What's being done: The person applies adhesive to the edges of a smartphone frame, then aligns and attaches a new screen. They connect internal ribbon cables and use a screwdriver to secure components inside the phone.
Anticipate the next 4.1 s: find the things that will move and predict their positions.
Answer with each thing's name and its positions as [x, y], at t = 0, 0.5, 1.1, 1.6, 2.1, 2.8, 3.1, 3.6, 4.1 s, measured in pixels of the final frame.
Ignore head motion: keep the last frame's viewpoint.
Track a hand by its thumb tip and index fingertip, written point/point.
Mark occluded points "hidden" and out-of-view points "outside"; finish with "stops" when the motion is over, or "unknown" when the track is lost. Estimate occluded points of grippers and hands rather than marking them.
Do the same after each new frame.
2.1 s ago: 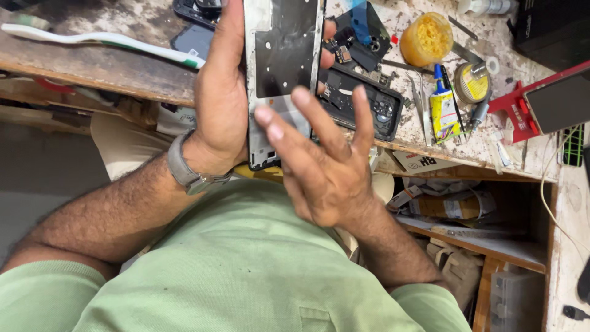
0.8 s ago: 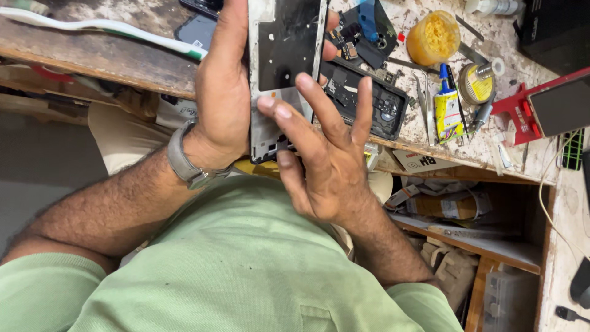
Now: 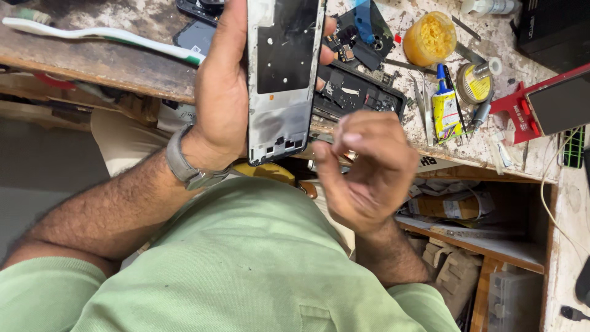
opened smartphone frame with vivo battery: [282, 70] [263, 67] [231, 66] [172, 48] [159, 47] [160, 79] [163, 81] [159, 88] [160, 99]
left hand: outside/[304, 14] outside/[296, 0] outside/[260, 12] outside outside [60, 4]/[180, 2] [62, 2]/[179, 0] [63, 11]/[171, 5] [68, 25]/[167, 11]
right hand: [312, 147]/[350, 140] [461, 163]/[461, 154] [414, 151]/[434, 143] [437, 105]/[456, 98] outside outside outside outside outside

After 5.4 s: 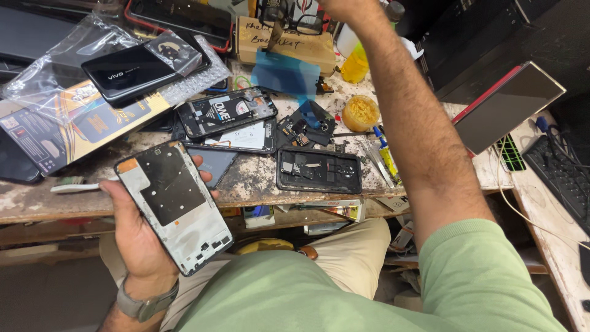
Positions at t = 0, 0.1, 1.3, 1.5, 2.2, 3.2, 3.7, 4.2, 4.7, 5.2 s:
opened smartphone frame with vivo battery: [174, 206] [173, 207] [190, 208] [204, 202] [239, 196] [247, 204] [252, 197] [252, 197] [255, 197] [199, 185]
replacement phone screen with ribbon cable: hidden hidden [344, 105] [347, 146] [329, 191] [323, 201] [310, 194] [303, 194] [308, 184] [330, 174]
left hand: [100, 183]/[174, 151] [99, 184]/[173, 151] [121, 160]/[212, 144] [123, 155]/[218, 145] [244, 299]/[282, 163] [251, 305]/[293, 169] [266, 289]/[284, 152] [269, 286]/[275, 149] [276, 286]/[279, 146] [167, 215]/[227, 120]

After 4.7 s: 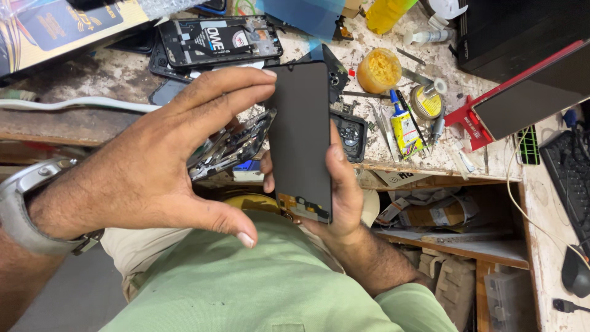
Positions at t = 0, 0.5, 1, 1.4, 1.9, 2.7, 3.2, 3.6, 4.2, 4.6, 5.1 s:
opened smartphone frame with vivo battery: [232, 146] [157, 117] [183, 119] [202, 116] [218, 127] [225, 125] [228, 124] [234, 124] [222, 99] [226, 108] [224, 117]
replacement phone screen with ribbon cable: [301, 140] [329, 133] [358, 116] [373, 113] [356, 106] [280, 116] [273, 115] [262, 121] [247, 108] [242, 113] [231, 118]
left hand: [246, 250]/[270, 85] [91, 148]/[209, 42] [43, 49]/[217, 50] [108, 51]/[227, 59] [153, 80]/[208, 83] [181, 107]/[224, 100] [185, 109]/[225, 95] [200, 106]/[232, 103] [192, 117]/[221, 46] [195, 133]/[221, 53] [182, 146]/[219, 57]
right hand: [340, 145]/[296, 111] [373, 135]/[306, 114] [394, 136]/[340, 96] [411, 130]/[356, 99] [322, 154]/[377, 87] [252, 165]/[335, 83] [247, 166]/[324, 83] [241, 169]/[311, 88] [232, 170]/[262, 89] [234, 174]/[259, 99] [228, 183]/[252, 104]

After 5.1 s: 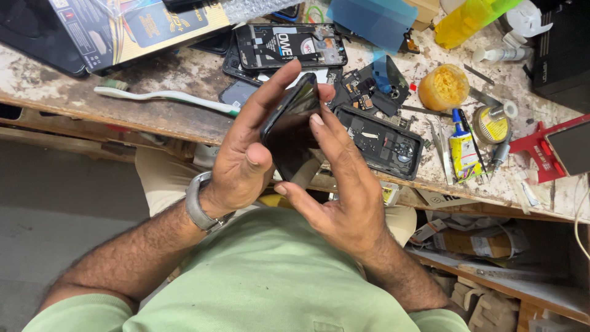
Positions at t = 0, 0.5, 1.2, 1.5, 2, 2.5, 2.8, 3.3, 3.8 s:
opened smartphone frame with vivo battery: [289, 131] [297, 134] [304, 135] [300, 130] [270, 112] [270, 106] [267, 107] [282, 109] [289, 113]
replacement phone screen with ribbon cable: [295, 132] [300, 134] [304, 135] [300, 130] [270, 112] [270, 106] [267, 107] [282, 109] [289, 113]
left hand: [255, 159]/[291, 73] [277, 145]/[283, 90] [283, 130]/[293, 96] [269, 119]/[277, 93] [225, 93]/[235, 81] [225, 97]/[233, 91] [225, 95]/[232, 83] [237, 101]/[242, 83] [245, 107]/[246, 77]
right hand: [280, 191]/[316, 120] [288, 177]/[322, 119] [293, 176]/[324, 119] [299, 183]/[346, 118] [364, 161]/[343, 148] [343, 159]/[336, 153] [342, 158]/[335, 154] [333, 156]/[333, 142] [339, 158]/[343, 149]

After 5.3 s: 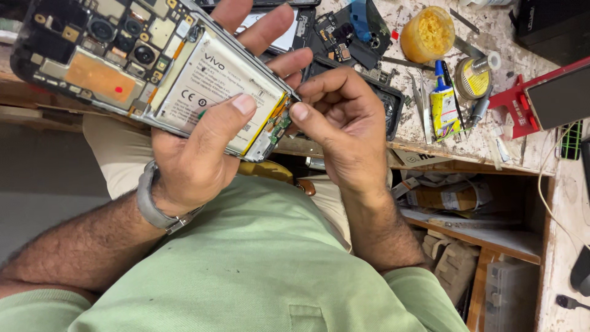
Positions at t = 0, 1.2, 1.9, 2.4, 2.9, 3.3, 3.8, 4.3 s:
opened smartphone frame with vivo battery: [157, 72] [167, 76] [162, 71] [161, 83] [175, 64] [187, 59] [184, 57] [191, 57]
left hand: [244, 103]/outside [247, 108]/[241, 6] [240, 106]/[237, 16] [241, 112]/[240, 34] [235, 88]/[239, 3] [240, 84]/[249, 3] [240, 83]/[247, 4] [242, 82]/[252, 15]
right hand: [300, 106]/[308, 93] [304, 108]/[313, 98] [296, 103]/[307, 92] [289, 106]/[304, 96] [307, 108]/[304, 101] [303, 111]/[298, 101] [293, 113]/[293, 98] [300, 111]/[295, 104]

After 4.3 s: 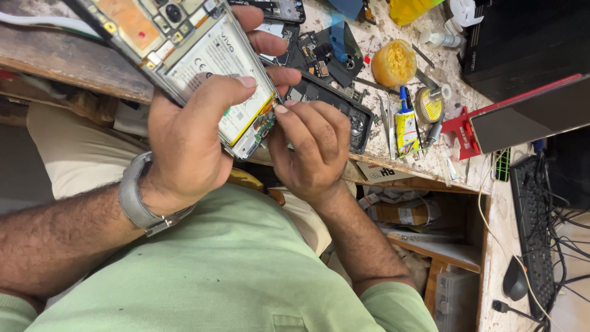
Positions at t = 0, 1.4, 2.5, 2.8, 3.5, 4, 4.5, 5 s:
opened smartphone frame with vivo battery: [189, 53] [202, 60] [212, 58] [214, 62] [212, 55] [218, 55] [224, 59] [232, 68]
left hand: [238, 83]/[252, 23] [240, 85]/[261, 23] [234, 74]/[264, 21] [240, 77]/[267, 22] [224, 65]/[257, 25] [232, 67]/[265, 37] [242, 71]/[272, 36] [250, 78]/[284, 43]
right hand: [283, 118]/[282, 110] [282, 129]/[286, 118] [274, 140]/[291, 116] [283, 133]/[289, 119] [281, 140]/[296, 115] [289, 139]/[324, 121] [275, 150]/[298, 139] [272, 158]/[297, 145]

